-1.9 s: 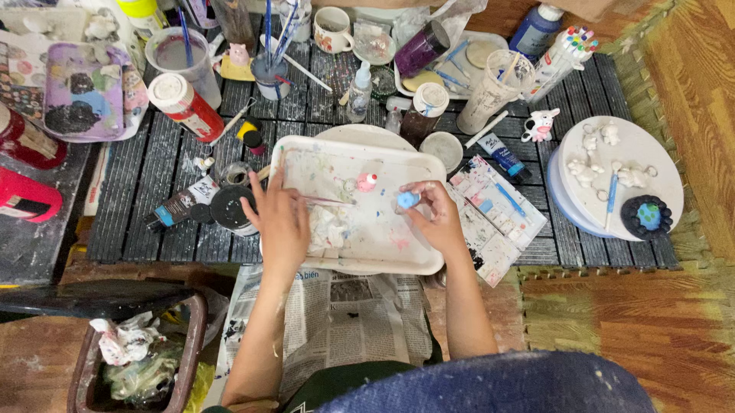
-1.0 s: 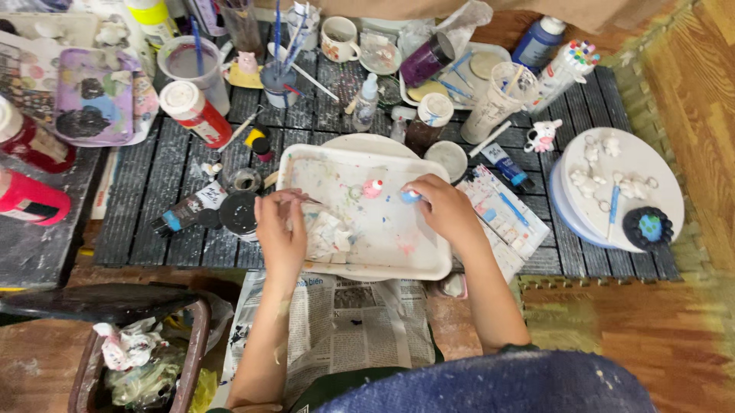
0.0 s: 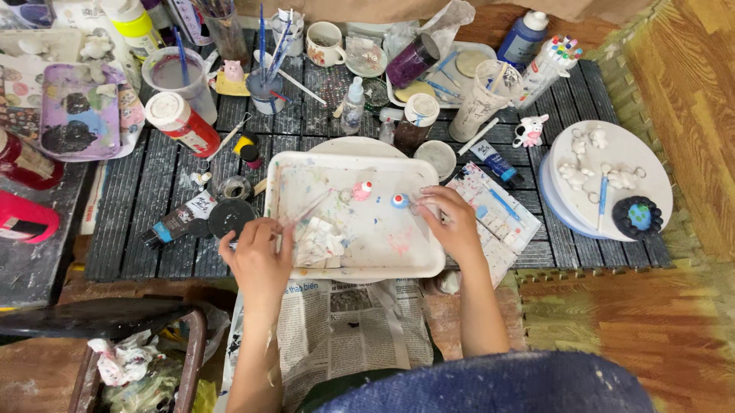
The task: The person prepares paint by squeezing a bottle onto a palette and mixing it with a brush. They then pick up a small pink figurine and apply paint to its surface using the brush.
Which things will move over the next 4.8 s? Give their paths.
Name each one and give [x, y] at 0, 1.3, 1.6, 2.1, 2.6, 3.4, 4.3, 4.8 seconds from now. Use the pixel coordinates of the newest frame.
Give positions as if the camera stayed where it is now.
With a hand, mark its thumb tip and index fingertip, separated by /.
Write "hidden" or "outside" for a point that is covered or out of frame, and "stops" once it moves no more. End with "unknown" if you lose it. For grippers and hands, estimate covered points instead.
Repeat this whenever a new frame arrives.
blue sculpting tool with white tips: [505, 205] [521, 200] [541, 206] [503, 200] [496, 199] [422, 164] [335, 131] [342, 133]
left hand: [289, 226]/[280, 230] [402, 270]/[396, 252] [395, 269]/[382, 249] [400, 269]/[388, 251] [396, 267]/[385, 249] [394, 270]/[386, 256] [339, 269]/[329, 259] [339, 256]/[329, 246]
right hand: [420, 210]/[420, 201] [526, 218]/[529, 214] [529, 226]/[526, 221] [491, 223]/[486, 213] [480, 224]/[470, 218] [430, 181]/[435, 173] [359, 140]/[361, 133] [412, 117]/[414, 113]

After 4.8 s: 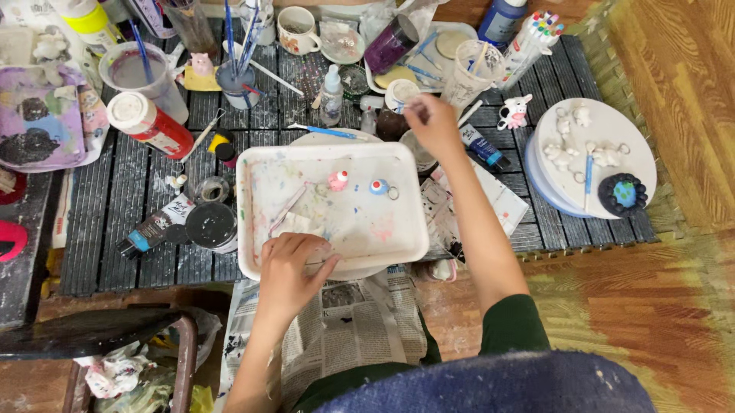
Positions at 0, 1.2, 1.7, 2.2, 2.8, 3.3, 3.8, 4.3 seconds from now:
small paint bottle with black cap: hidden hidden hidden [370, 226] [372, 233] [403, 265] [404, 255] [427, 258]
left hand: [334, 258]/[323, 247] [325, 255]/[315, 243] [319, 252]/[309, 237] [370, 263]/[339, 214] [346, 218]/[343, 200] [393, 271]/[394, 243] [399, 266]/[396, 242] [422, 269]/[418, 247]
right hand: [404, 109]/[406, 104] [364, 92]/[368, 94] [373, 76]/[372, 73] [390, 233]/[398, 216] [380, 242]/[382, 222] [392, 255]/[409, 254] [392, 252]/[409, 248] [424, 240]/[441, 253]

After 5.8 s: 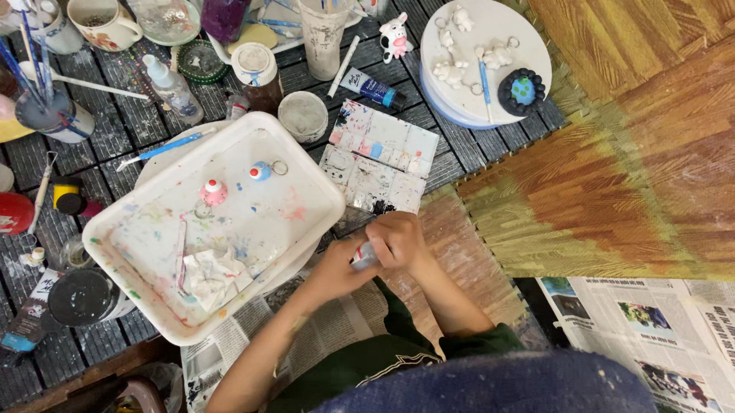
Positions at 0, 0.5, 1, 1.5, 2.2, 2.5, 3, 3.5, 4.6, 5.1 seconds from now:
small paint bottle with black cap: [365, 255] [360, 247] [357, 245] [356, 246] [353, 252] [279, 298] [186, 293] [176, 301] [368, 261] [350, 256]
left hand: [378, 268]/[374, 252] [376, 256]/[371, 240] [371, 254]/[368, 231] [372, 257]/[366, 232] [370, 263]/[362, 232] [307, 300]/[292, 283] [203, 295]/[179, 284] [187, 300]/[166, 284] [372, 275]/[365, 251] [361, 267]/[348, 242]
right hand: [371, 238]/[381, 240] [438, 177]/[433, 171] [432, 191]/[424, 182] [411, 199]/[416, 195] [424, 232]/[430, 214] [360, 232]/[358, 218] [241, 279]/[233, 263] [247, 272]/[244, 256] [366, 251]/[378, 247] [381, 230]/[379, 228]

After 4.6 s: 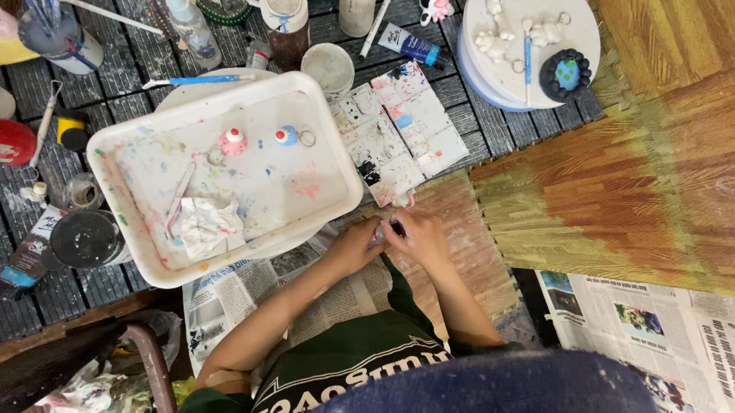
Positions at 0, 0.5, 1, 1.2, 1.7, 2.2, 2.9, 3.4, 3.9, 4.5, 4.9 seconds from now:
small paint bottle with black cap: [385, 232] [367, 224] [364, 225] [363, 224] [369, 228] [369, 226] [371, 229] [379, 227] [374, 230] [385, 226] [401, 225]
left hand: [387, 246]/[382, 221] [377, 237]/[367, 210] [373, 238]/[368, 201] [374, 238]/[368, 199] [377, 240]/[373, 202] [378, 240]/[373, 202] [380, 241]/[378, 205] [380, 241]/[389, 197] [376, 241]/[383, 204] [389, 238]/[391, 195] [405, 236]/[410, 199]
right hand: [384, 221]/[397, 218] [401, 202]/[400, 199] [402, 202]/[399, 195] [401, 202]/[398, 195] [393, 207]/[386, 197] [386, 211]/[383, 204] [402, 211]/[399, 208] [418, 207]/[410, 205] [416, 210]/[408, 208] [465, 156]/[463, 147] [425, 196]/[426, 196]

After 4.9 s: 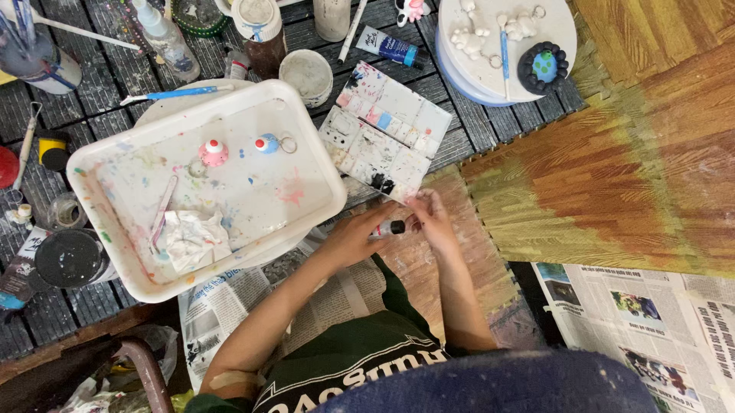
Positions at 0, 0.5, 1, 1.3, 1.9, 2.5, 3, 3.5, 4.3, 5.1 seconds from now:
small paint bottle with black cap: [387, 229] [345, 224] [359, 226] stops
left hand: [391, 241]/[394, 202] [353, 233]/[346, 195] [364, 237]/[356, 191] stops
right hand: [410, 198]/[411, 199] [461, 173]/[464, 170] [378, 205]/[379, 185] [373, 204]/[373, 180] [372, 199]/[374, 190] [389, 193]/[396, 187] [391, 193]/[390, 184] [387, 193]/[391, 176] [390, 184]/[391, 173] [389, 182]/[395, 178]

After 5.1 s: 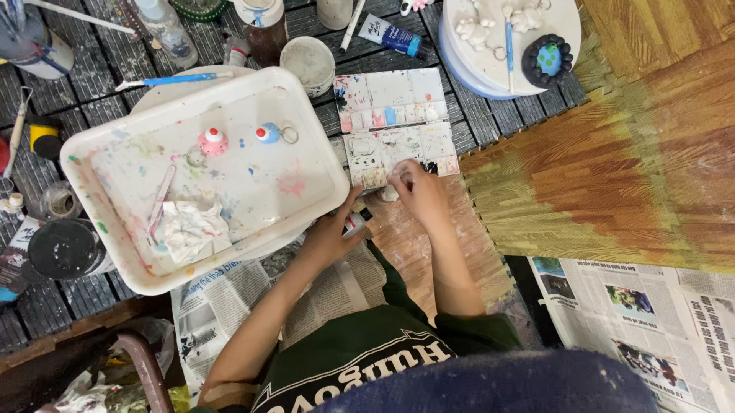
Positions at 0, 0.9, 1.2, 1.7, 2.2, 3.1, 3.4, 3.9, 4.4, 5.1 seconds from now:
right hand: [391, 176]/[398, 172] [388, 188]/[399, 164] [389, 189]/[401, 168] [385, 186]/[395, 166] [386, 186]/[392, 165] [404, 181]/[411, 177] [388, 189]/[394, 167] [390, 186]/[395, 162] [404, 181]/[414, 173] [392, 187]/[394, 170]

